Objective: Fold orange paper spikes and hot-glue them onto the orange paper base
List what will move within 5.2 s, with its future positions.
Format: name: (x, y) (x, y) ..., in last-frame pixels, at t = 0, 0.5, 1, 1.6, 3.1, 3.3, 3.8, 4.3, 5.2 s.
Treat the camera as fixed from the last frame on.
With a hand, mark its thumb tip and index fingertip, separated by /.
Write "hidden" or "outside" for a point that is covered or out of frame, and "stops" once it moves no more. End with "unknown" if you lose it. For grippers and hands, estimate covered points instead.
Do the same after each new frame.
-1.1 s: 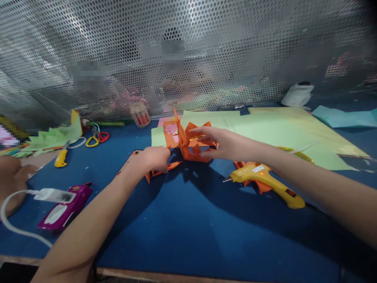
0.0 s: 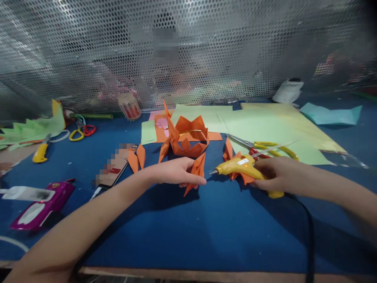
folded orange paper spike: (197, 171) (204, 167) (208, 168) (208, 169) (208, 170) (208, 170) (208, 169) (209, 169) (207, 165)
yellow hot glue gun: (244, 167) (252, 148) (248, 156) (246, 159) (245, 156) (246, 156) (245, 156) (248, 154) (255, 148)
left hand: (209, 186)/(198, 186) (207, 183)/(204, 186) (207, 182)/(208, 185) (206, 184)/(198, 189) (208, 177)/(197, 189) (208, 177)/(196, 189) (209, 177)/(201, 190) (208, 178)/(208, 186) (208, 178)/(208, 183)
right hand: (251, 181)/(266, 183) (245, 169)/(256, 166) (240, 172)/(260, 171) (242, 173)/(263, 174) (237, 170)/(254, 173) (238, 169)/(256, 174) (238, 169)/(259, 175) (234, 169)/(260, 171) (238, 163)/(258, 167)

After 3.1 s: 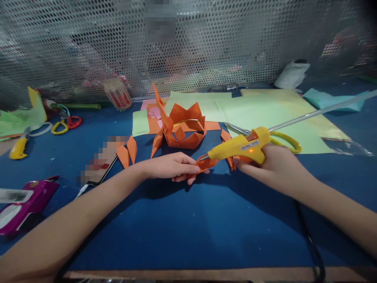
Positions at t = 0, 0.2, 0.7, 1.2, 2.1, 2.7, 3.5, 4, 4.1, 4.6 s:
folded orange paper spike: (205, 163) (205, 163) (204, 162) (205, 162) (204, 157) (209, 169) (224, 170) stops
yellow hot glue gun: (247, 146) (247, 146) (247, 146) (250, 143) (259, 137) (250, 147) (243, 154) stops
left hand: (205, 171)/(192, 184) (205, 171)/(192, 184) (205, 171)/(197, 184) (204, 171)/(204, 180) (205, 172)/(205, 177) (205, 193)/(200, 192) (244, 210)/(212, 192) (230, 179)/(218, 174) (231, 177)/(217, 177) (241, 189)/(218, 182)
right hand: (237, 162)/(256, 165) (238, 161)/(258, 166) (237, 161)/(262, 167) (233, 161)/(262, 162) (238, 155)/(260, 158) (238, 164)/(263, 164) (222, 194)/(227, 194) (220, 190)/(227, 195) (220, 188)/(228, 197) (224, 178)/(237, 195)

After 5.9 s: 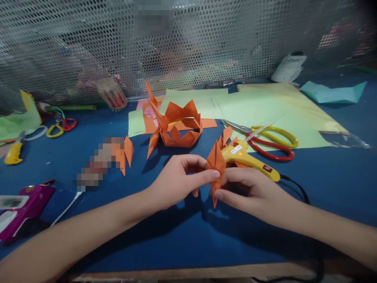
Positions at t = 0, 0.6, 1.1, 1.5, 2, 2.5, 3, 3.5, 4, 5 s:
folded orange paper spike: (216, 167) (219, 168) (219, 165) (199, 143) (194, 145) (193, 148) (194, 153) stops
yellow hot glue gun: (238, 153) (238, 153) (238, 153) (237, 153) (241, 153) (249, 152) (248, 155) (244, 157) (244, 158) (244, 162)
left hand: (228, 179)/(214, 180) (232, 196)/(219, 167) (229, 182)/(220, 181) (208, 150)/(200, 156) (200, 152)/(192, 157) (201, 154)/(191, 160) (200, 160)/(191, 160) stops
right hand: (213, 194)/(221, 203) (221, 186)/(241, 199) (216, 189)/(226, 199) (232, 161)/(255, 157) (236, 166)/(254, 167) (239, 168)/(254, 172) (241, 166)/(246, 167) (238, 167)/(245, 168) (238, 166)/(244, 169) (237, 169)/(244, 172)

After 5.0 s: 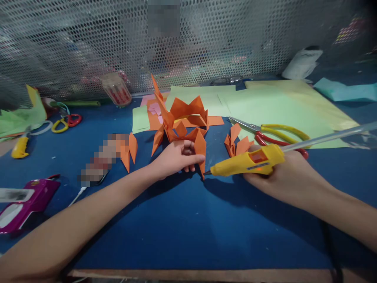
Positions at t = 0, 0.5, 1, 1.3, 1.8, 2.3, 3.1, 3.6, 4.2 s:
right hand: (247, 168)/(254, 172) (246, 169)/(246, 166) (248, 170)/(245, 167) (248, 169)/(248, 168) (245, 166)/(249, 168) (244, 169)/(250, 170) (248, 163)/(250, 162) (248, 164)/(251, 164) (248, 163)/(249, 161)

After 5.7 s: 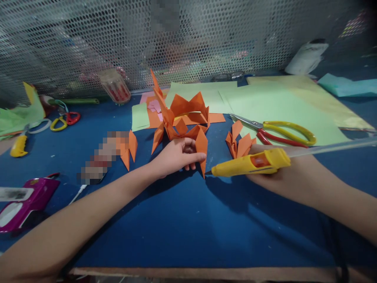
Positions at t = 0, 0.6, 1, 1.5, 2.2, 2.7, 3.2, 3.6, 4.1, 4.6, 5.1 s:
folded orange paper spike: (201, 146) (202, 145) (201, 145) (201, 146) (208, 132) (193, 104) (198, 97) (195, 106) stops
yellow hot glue gun: (260, 162) (255, 155) (258, 156) (260, 152) (256, 151) (238, 166) stops
left hand: (208, 157)/(200, 157) (210, 154)/(200, 154) (208, 154)/(198, 155) (207, 155)/(199, 155) (209, 141)/(200, 146) (189, 116)/(190, 118) (198, 128)/(189, 139) (195, 155)/(198, 136) (193, 153)/(195, 133) stops
right hand: (249, 165)/(256, 168) (247, 170)/(264, 175) (246, 171)/(266, 179) (249, 165)/(265, 171) (241, 165)/(270, 167) (221, 126)/(221, 126) (201, 98)/(204, 105) (199, 110)/(204, 119) (200, 115)/(208, 124) (201, 115)/(210, 124) (199, 118)/(200, 122)

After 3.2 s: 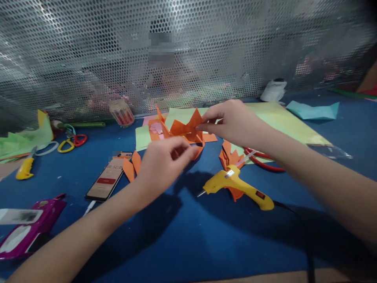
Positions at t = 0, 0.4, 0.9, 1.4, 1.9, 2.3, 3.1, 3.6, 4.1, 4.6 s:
folded orange paper spike: (195, 127) (193, 133) (194, 133) (194, 133) (193, 132) (193, 132) (195, 131) (195, 131) (197, 134) (197, 135)
left hand: (197, 151)/(190, 159) (195, 171)/(197, 155) (193, 170)/(194, 152) (194, 170)/(193, 152) (194, 170)/(193, 152) (193, 171)/(193, 151) (193, 169)/(192, 151) (192, 170)/(192, 151) (193, 171)/(194, 150) (189, 164)/(183, 167)
right hand: (197, 128)/(200, 133) (196, 136)/(201, 142) (197, 139)/(204, 146) (198, 139)/(205, 146) (196, 141)/(198, 145) (197, 139)/(197, 144) (197, 139)/(196, 143) (197, 140)/(195, 142) (198, 145)/(195, 146) (197, 149)/(193, 149)

